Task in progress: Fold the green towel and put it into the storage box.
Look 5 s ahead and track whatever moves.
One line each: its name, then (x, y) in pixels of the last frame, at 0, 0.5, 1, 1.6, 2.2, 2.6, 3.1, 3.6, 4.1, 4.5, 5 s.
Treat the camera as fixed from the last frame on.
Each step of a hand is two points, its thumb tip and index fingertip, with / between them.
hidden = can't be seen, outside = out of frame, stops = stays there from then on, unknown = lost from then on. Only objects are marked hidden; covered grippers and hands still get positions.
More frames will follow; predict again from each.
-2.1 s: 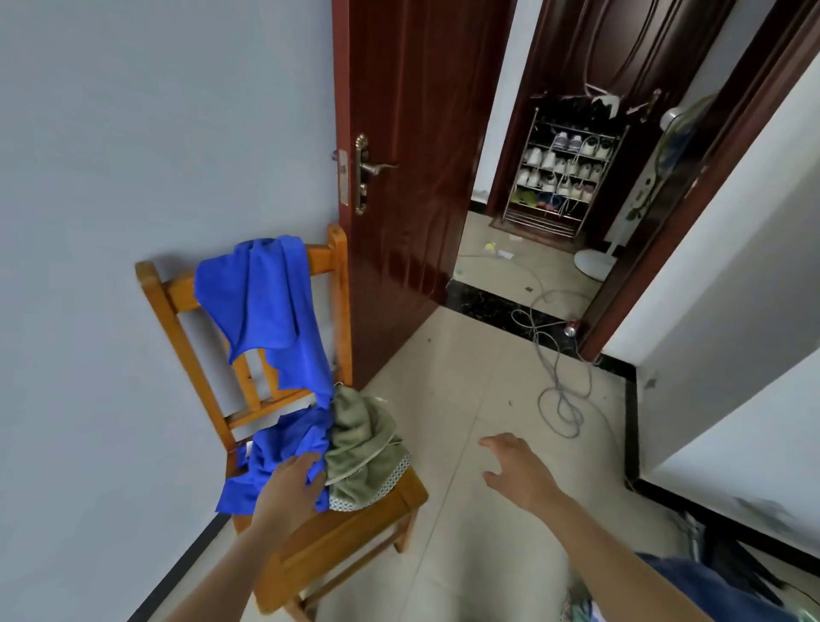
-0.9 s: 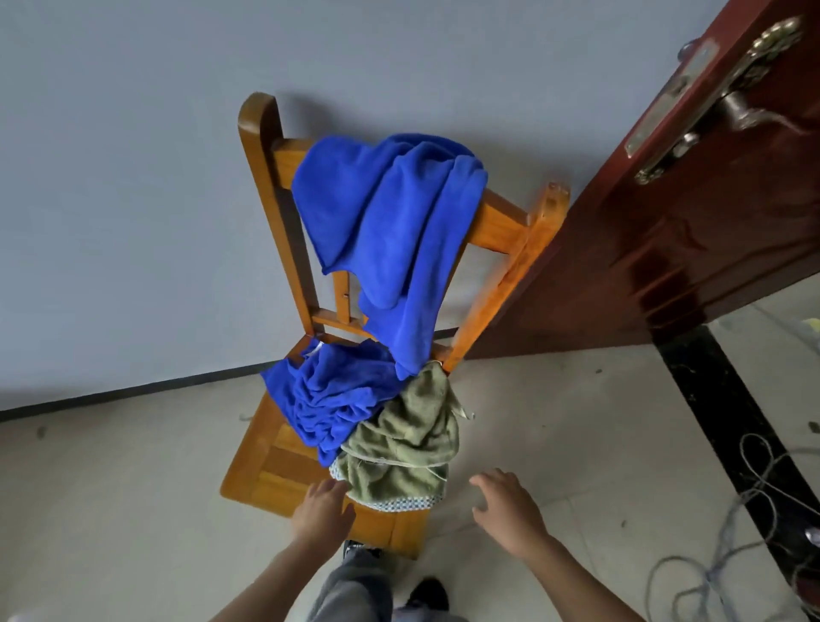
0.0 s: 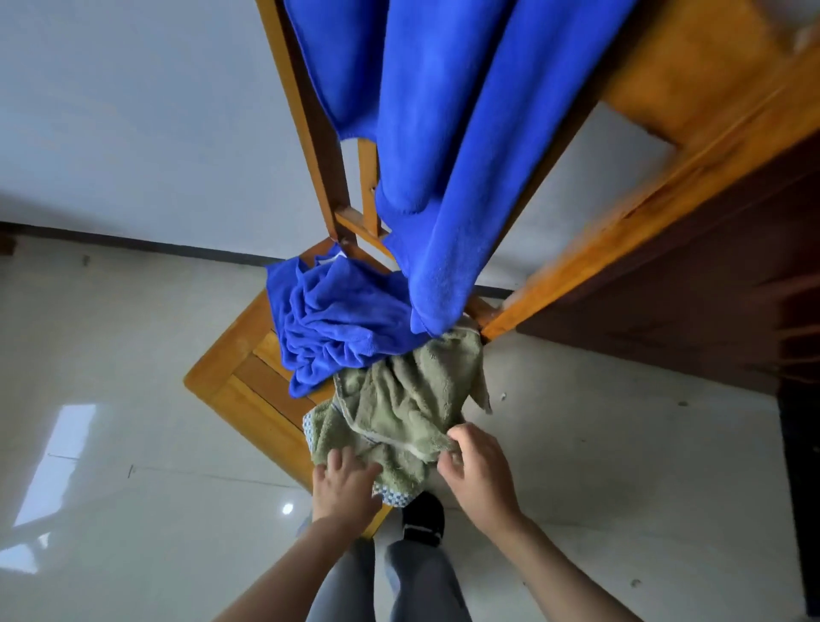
green towel: (400, 410) (460, 492) (458, 504) (113, 420) outside (137, 537) (154, 506) outside outside outside outside
left hand: (383, 490)/(382, 457) (447, 445)/(384, 339) (353, 499)/(265, 548) outside outside outside outside unknown
right hand: (446, 447)/(446, 436) (516, 413)/(498, 376) unknown

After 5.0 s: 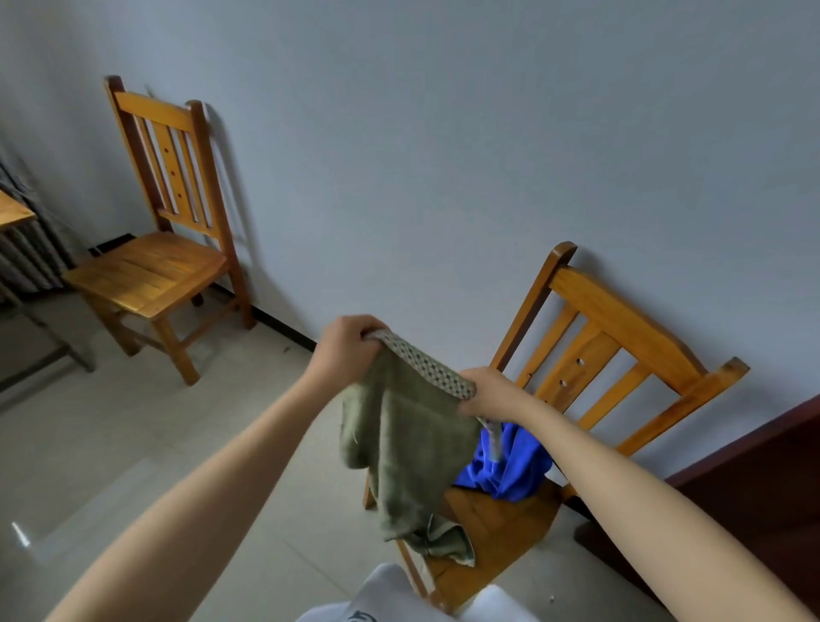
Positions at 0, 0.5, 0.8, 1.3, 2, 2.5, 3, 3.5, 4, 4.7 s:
green towel: (407, 442) (408, 303) (468, 288) (605, 531) (514, 493) (467, 447) (460, 456) (459, 459) (460, 460) (449, 428)
left hand: (368, 335)/(385, 328) (327, 138)/(334, 128) (404, 215)/(419, 201) (503, 583)/(526, 575) (430, 528)/(446, 516) (383, 454)/(383, 448) (374, 444)/(375, 441) (369, 455)/(372, 454) (369, 459)/(373, 454) (362, 441)/(366, 429)
right hand: (459, 408)/(456, 403) (537, 174)/(518, 167) (618, 202)/(594, 195) (699, 458)/(691, 463) (580, 440)/(582, 442) (505, 379)/(506, 382) (465, 378)/(469, 382) (458, 391)/(465, 393) (456, 402)/(459, 405) (469, 366)/(465, 354)

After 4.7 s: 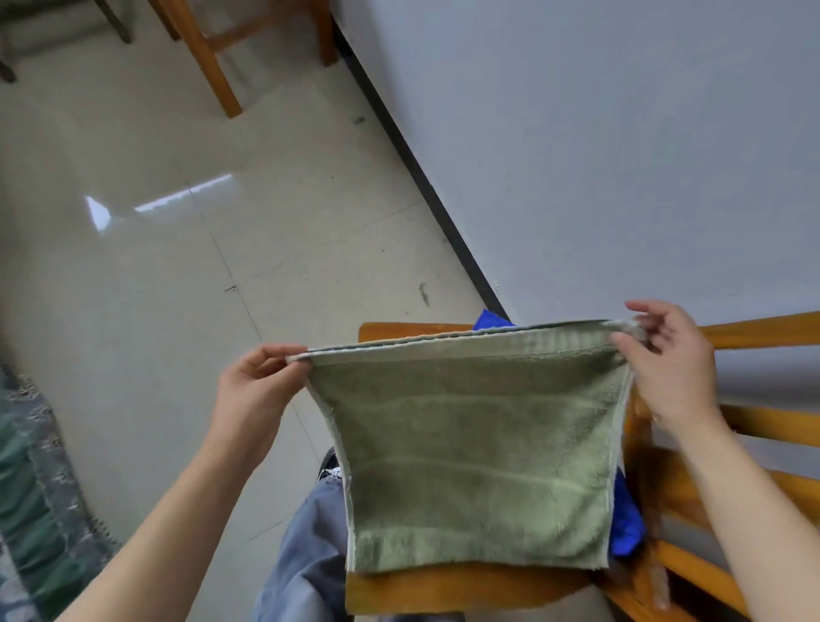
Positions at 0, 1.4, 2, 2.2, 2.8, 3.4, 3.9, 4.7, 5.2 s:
green towel: (474, 449) (449, 450) (440, 432) (436, 436) (446, 426) (479, 423) (448, 428) (423, 432) (416, 420)
left hand: (305, 362)/(309, 356) (303, 475)/(302, 463) (319, 411)/(315, 402) (355, 429)/(341, 386) (396, 537)/(396, 494) (417, 500)/(412, 450) (371, 466)/(369, 434) (367, 441)/(363, 424) (419, 563)/(405, 473)
right hand: (607, 329)/(620, 306) (551, 398)/(549, 370) (517, 338)/(525, 321) (492, 387)/(487, 350) (546, 436)/(576, 415) (595, 432)/(601, 433) (496, 448)/(503, 448) (403, 513)/(392, 484) (492, 523)/(456, 467)

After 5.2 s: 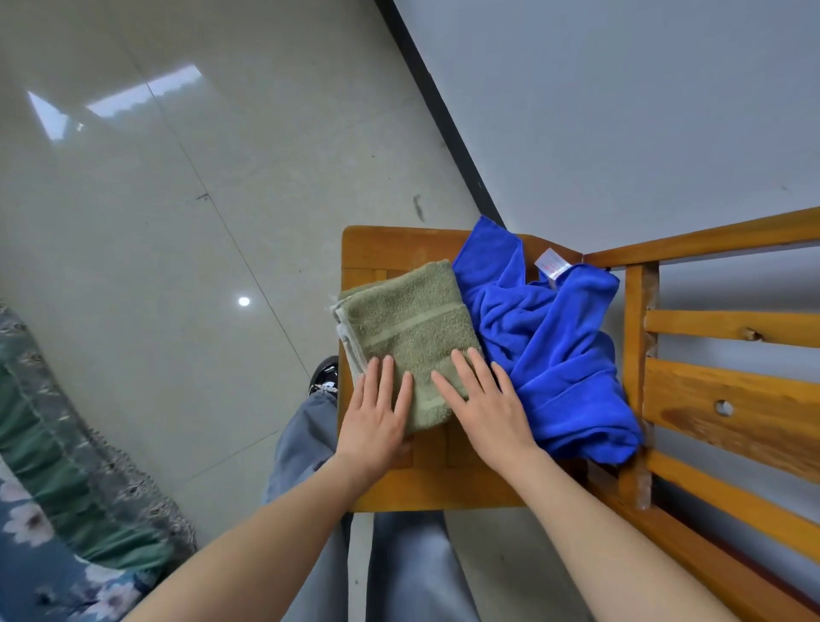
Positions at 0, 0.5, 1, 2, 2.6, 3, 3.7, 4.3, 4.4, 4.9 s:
green towel: (407, 336) (407, 320) (427, 328) hidden hidden hidden hidden hidden hidden hidden
left hand: (408, 469)/(395, 387) (376, 407)/(391, 357) (363, 380)/(386, 339) unknown
right hand: (481, 434)/(448, 381) (460, 370)/(440, 361) (474, 385)/(456, 351) unknown

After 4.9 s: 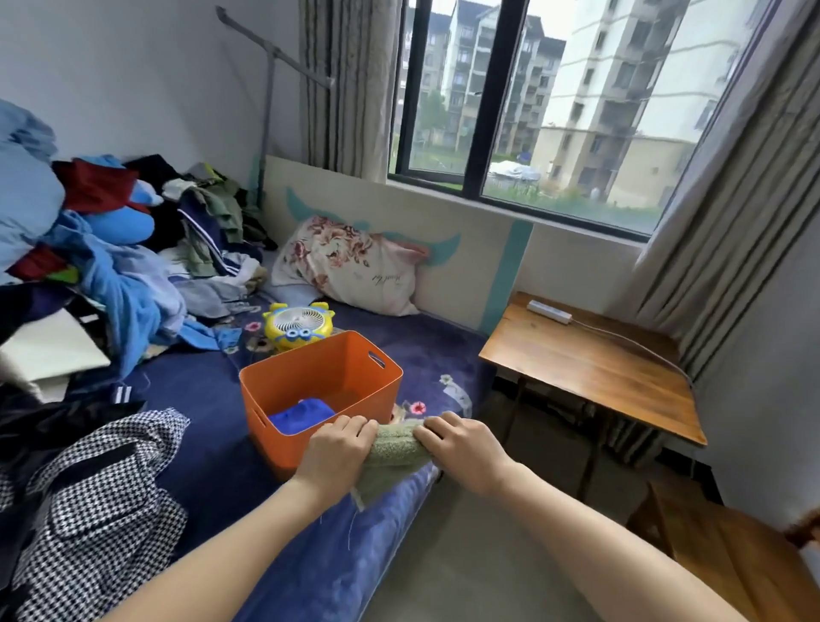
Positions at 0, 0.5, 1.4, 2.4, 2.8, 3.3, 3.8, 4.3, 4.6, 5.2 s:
green towel: (391, 455) (426, 402) (390, 322) (343, 344) (348, 386) (341, 364) (355, 396) (363, 384) stops
left hand: (356, 445)/(366, 439) (400, 400)/(411, 390) (373, 320)/(373, 325) (330, 356)/(327, 342) (360, 416)/(354, 403) (330, 364)/(332, 366) (350, 408)/(341, 405) (339, 363)/(331, 358) (333, 333)/(325, 327) (325, 325)/(315, 309)
right hand: (434, 446)/(423, 434) (457, 401)/(450, 389) (409, 320)/(399, 312) (367, 341)/(360, 339) (359, 370)/(351, 376) (355, 357)/(351, 357) (380, 393)/(375, 400) (380, 349)/(371, 351) (382, 320)/(373, 319) (369, 290)/(358, 283)

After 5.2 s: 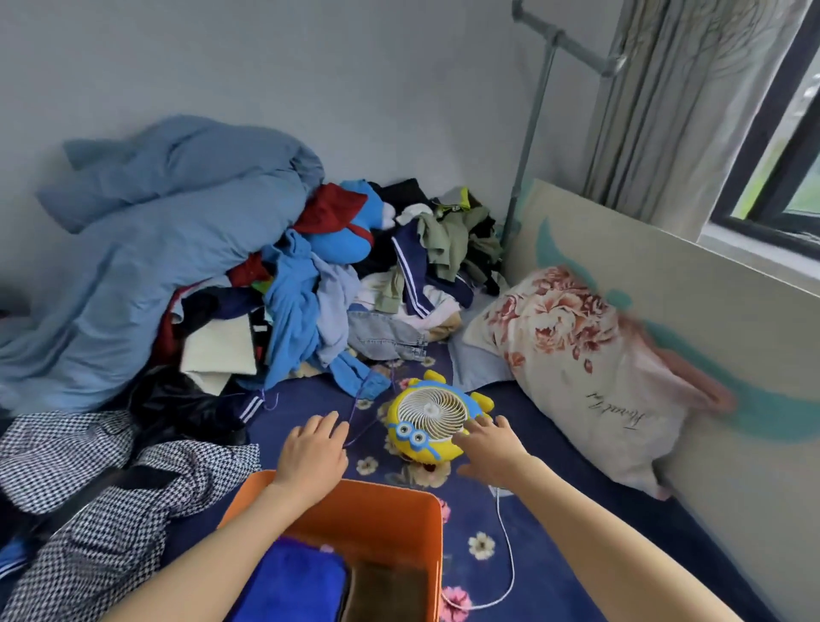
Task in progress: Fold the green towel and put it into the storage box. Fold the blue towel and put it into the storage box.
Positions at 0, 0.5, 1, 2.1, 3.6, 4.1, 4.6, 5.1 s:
left hand: (326, 496)/(332, 455) outside unknown
right hand: (456, 462)/(453, 434) (363, 540)/(348, 518) outside unknown

